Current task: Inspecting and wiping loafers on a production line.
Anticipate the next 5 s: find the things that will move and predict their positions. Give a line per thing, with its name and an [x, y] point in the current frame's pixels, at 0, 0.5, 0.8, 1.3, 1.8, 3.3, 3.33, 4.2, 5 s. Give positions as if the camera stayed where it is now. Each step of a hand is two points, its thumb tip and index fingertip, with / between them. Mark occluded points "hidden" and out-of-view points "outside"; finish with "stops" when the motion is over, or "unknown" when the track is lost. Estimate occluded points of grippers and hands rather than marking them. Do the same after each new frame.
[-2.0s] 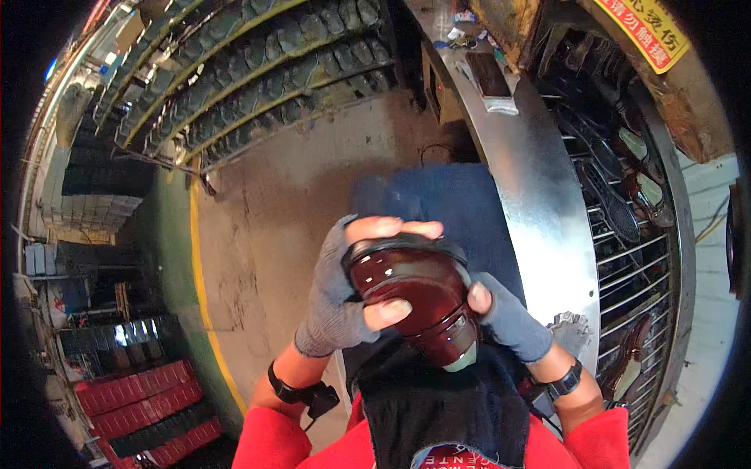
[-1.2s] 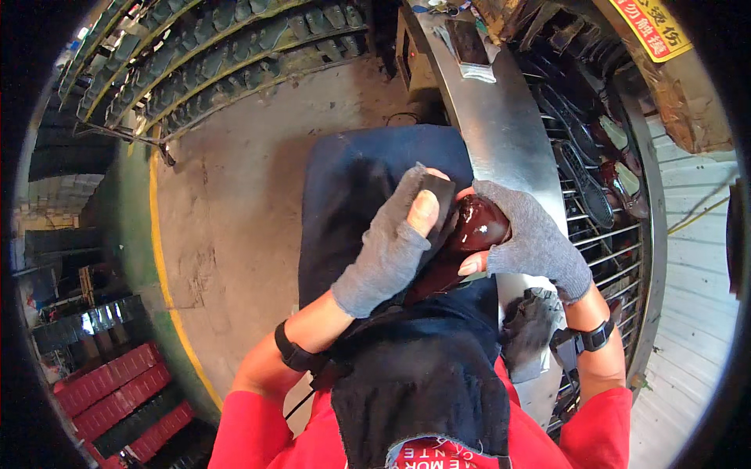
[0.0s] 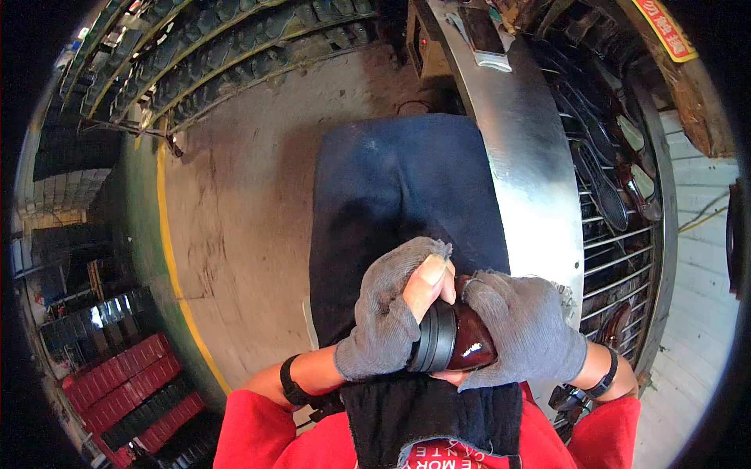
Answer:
glossy burgundy loafer: [464, 337] [443, 344] [445, 264] [398, 229] [405, 242] [421, 179] [428, 172] [431, 154] [466, 110]
left hand: [438, 266]/[440, 294] [434, 262]/[438, 286] [403, 185]/[427, 211] [333, 188]/[402, 188] [324, 220]/[391, 199] [413, 135]/[390, 87] [409, 143]/[393, 102] [420, 190]/[387, 150] [386, 188]/[379, 86]
right hand: [450, 381]/[466, 297] [443, 383]/[462, 300] [515, 166]/[443, 204] [388, 404]/[378, 370] [415, 279]/[449, 197] [459, 214]/[440, 188] [455, 206]/[438, 182] [470, 172]/[444, 154] [498, 127]/[458, 112]

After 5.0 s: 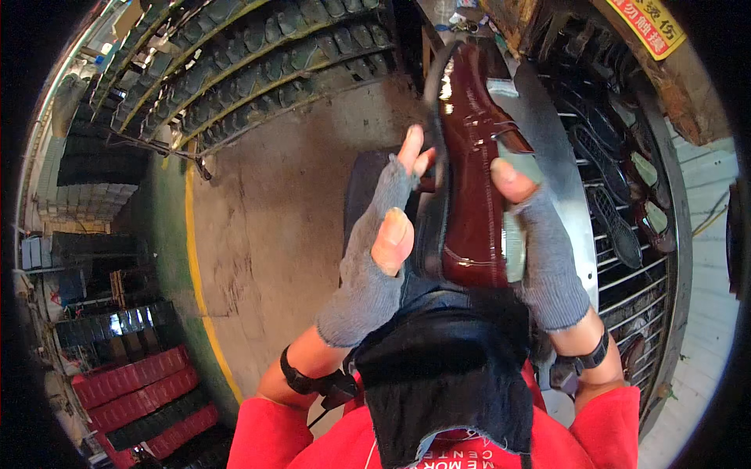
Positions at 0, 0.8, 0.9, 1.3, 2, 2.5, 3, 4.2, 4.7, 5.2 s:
glossy burgundy loafer: [474, 164] [633, 281] [635, 316] [631, 352] stops
glossy burgundy loafer: [655, 223] [655, 223] [655, 223] [655, 223] [651, 240] [641, 252] [459, 252] [457, 249] [454, 268] [415, 274]
black rubber sole: [615, 225] [615, 225] [615, 225] [615, 225] [449, 232] [448, 233] [470, 175] [456, 167] [447, 202] [391, 224]
left hand: [414, 226]/[406, 136] [419, 212]/[440, 211] [410, 211]/[432, 210] [422, 211]/[435, 211] [450, 234]/[451, 219] [449, 234]/[449, 218] [422, 182]/[450, 151] [406, 152]/[462, 145] [456, 264]/[453, 183] [396, 315]/[356, 183]
right hand: [504, 170]/[473, 154] [641, 289]/[636, 275] [640, 315]/[645, 312] [598, 234]/[618, 209] [662, 230]/[647, 237] [653, 256]/[641, 249] [510, 244]/[470, 231] [499, 230]/[461, 228] [497, 251]/[451, 254] [480, 283]/[445, 276]

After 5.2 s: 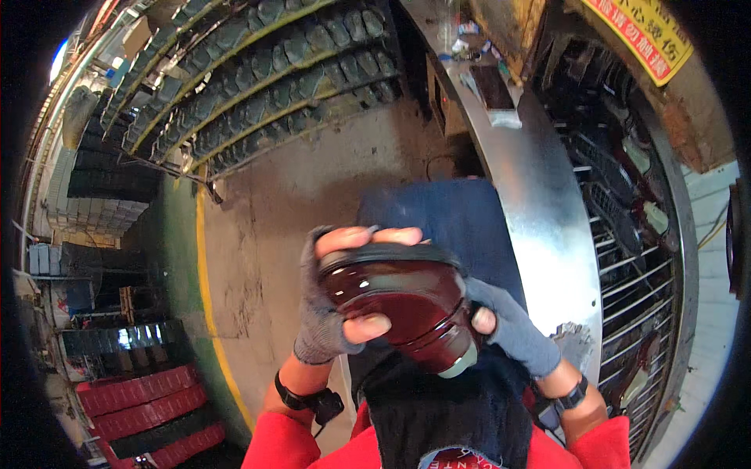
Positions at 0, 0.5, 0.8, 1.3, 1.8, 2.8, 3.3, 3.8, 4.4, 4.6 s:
glossy burgundy loafer: [405, 307] [506, 291] [486, 286] [480, 314] [481, 366] [456, 247] [431, 282] [449, 290] [448, 306] [441, 296]
black rubber sole: [393, 253] [489, 249] [473, 263] [446, 313] [452, 377] [453, 280] [451, 229] [447, 233] [458, 317] [458, 330]
left hand: [387, 344]/[351, 222] [483, 280]/[472, 212] [466, 262]/[471, 245] [461, 331]/[456, 278] [463, 310]/[467, 332] [412, 227]/[423, 223] [381, 256]/[425, 244] [425, 300]/[421, 258] [441, 180]/[463, 218] [438, 234]/[430, 200]
right hand: [474, 312]/[443, 305] [526, 295]/[520, 239] [487, 314]/[494, 257] [462, 355]/[478, 284] [467, 406]/[485, 332] [422, 411]/[427, 344] [439, 309]/[478, 238] [453, 307]/[462, 232] [495, 276]/[456, 278] [486, 322]/[465, 299]

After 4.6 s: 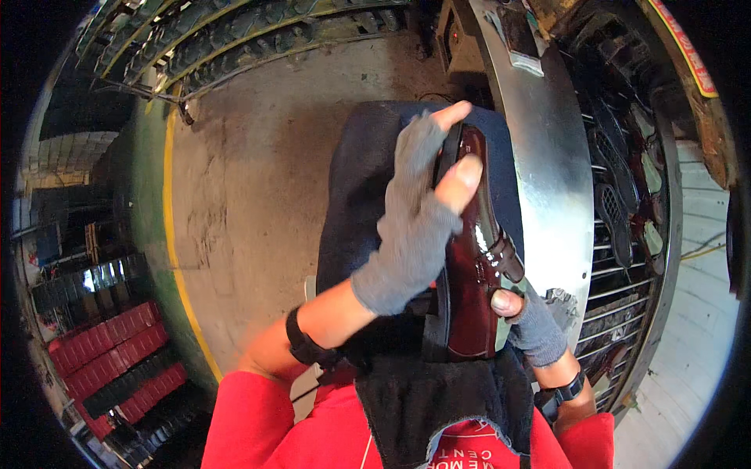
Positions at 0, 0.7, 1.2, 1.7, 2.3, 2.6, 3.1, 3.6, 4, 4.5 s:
glossy burgundy loafer: [476, 252] [464, 156] [495, 214] [490, 228] [502, 214] [602, 235] [610, 360] stops
glossy burgundy loafer: [650, 243] [650, 243] [650, 243] [650, 243] [650, 243] [650, 243] [650, 243] [650, 243] [644, 271] [622, 285]
black rubber sole: [439, 281] [437, 151] [457, 208] [449, 214] [450, 162] [570, 225] hidden hidden hidden hidden
black rubber sole: [615, 225] [615, 225] [615, 225] [615, 225] [615, 225] [615, 225] [615, 225] [575, 226] [462, 213] [468, 213]
left hand: [471, 168]/[460, 125] [427, 195]/[436, 183] [442, 228]/[438, 192] [437, 254]/[432, 198] [451, 238]/[448, 195] [508, 196]/[508, 187] [446, 191]/[451, 193] [501, 204]/[505, 209] [454, 210]/[458, 193] [446, 191]/[444, 161]
right hand: [494, 285]/[463, 251] [484, 178]/[462, 166] [512, 269]/[472, 238] [507, 294]/[471, 234] [501, 293]/[504, 208] [602, 256]/[579, 238] [602, 302]/[628, 284] [572, 270]/[594, 224] [659, 270]/[647, 261] [631, 296]/[627, 278]

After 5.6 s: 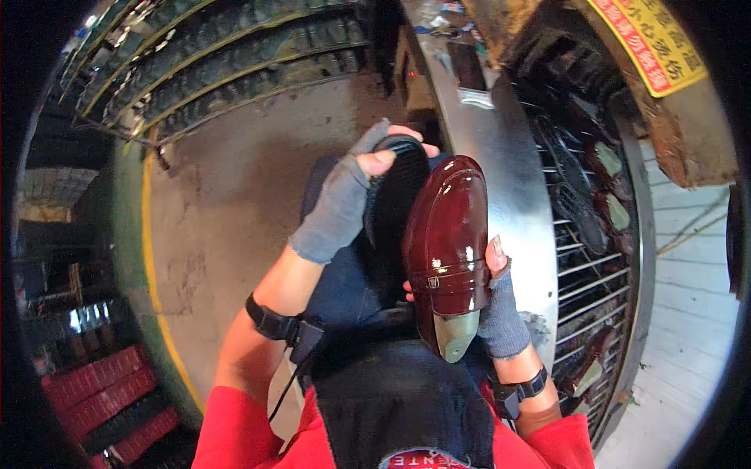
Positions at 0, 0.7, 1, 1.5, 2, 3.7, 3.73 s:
glossy burgundy loafer: [448, 256] [412, 256] [415, 272] [376, 289] [477, 273] [436, 258] [440, 257]
black rubber sole: [394, 211] [406, 170] [397, 199] [360, 230] [464, 229] [403, 263] [412, 263]
left hand: [385, 133]/[426, 134] [361, 150]/[430, 157] [425, 270]/[424, 174] [372, 321]/[354, 194] [439, 295]/[444, 180] [374, 185]/[401, 217] [381, 187]/[403, 218]
right hand: [500, 233]/[425, 246] [456, 243]/[407, 244] [451, 262]/[407, 257] [445, 283]/[397, 282] [518, 257]/[511, 208] [495, 189]/[445, 213] [499, 186]/[443, 209]

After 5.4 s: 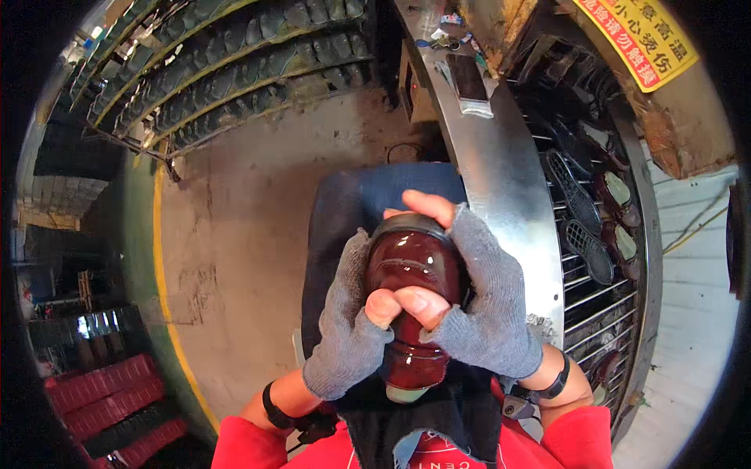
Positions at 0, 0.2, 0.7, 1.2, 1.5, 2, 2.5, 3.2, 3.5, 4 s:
glossy burgundy loafer: [413, 299] [412, 281] [432, 291] [398, 293] [405, 311] [429, 307] [426, 306] [430, 301] [425, 307] [408, 290]
black rubber sole: [413, 223] [383, 219] [394, 301] [391, 251] [421, 274] hidden hidden hidden hidden [423, 247]
left hand: [392, 289]/[367, 240] [360, 276]/[370, 198] [411, 159]/[437, 202] [410, 299]/[412, 277] [426, 304]/[410, 282] [430, 279]/[417, 276] [423, 269]/[413, 270] [422, 265]/[416, 260] [419, 265]/[409, 265] [424, 274]/[416, 261]
right hand: [410, 299]/[424, 198] [445, 275]/[407, 237] [471, 261]/[424, 263] [447, 328]/[444, 311] [453, 268]/[446, 253] [447, 267]/[445, 259] [446, 260]/[445, 253] [443, 264]/[443, 253] [449, 280]/[441, 258] [492, 233]/[492, 201]

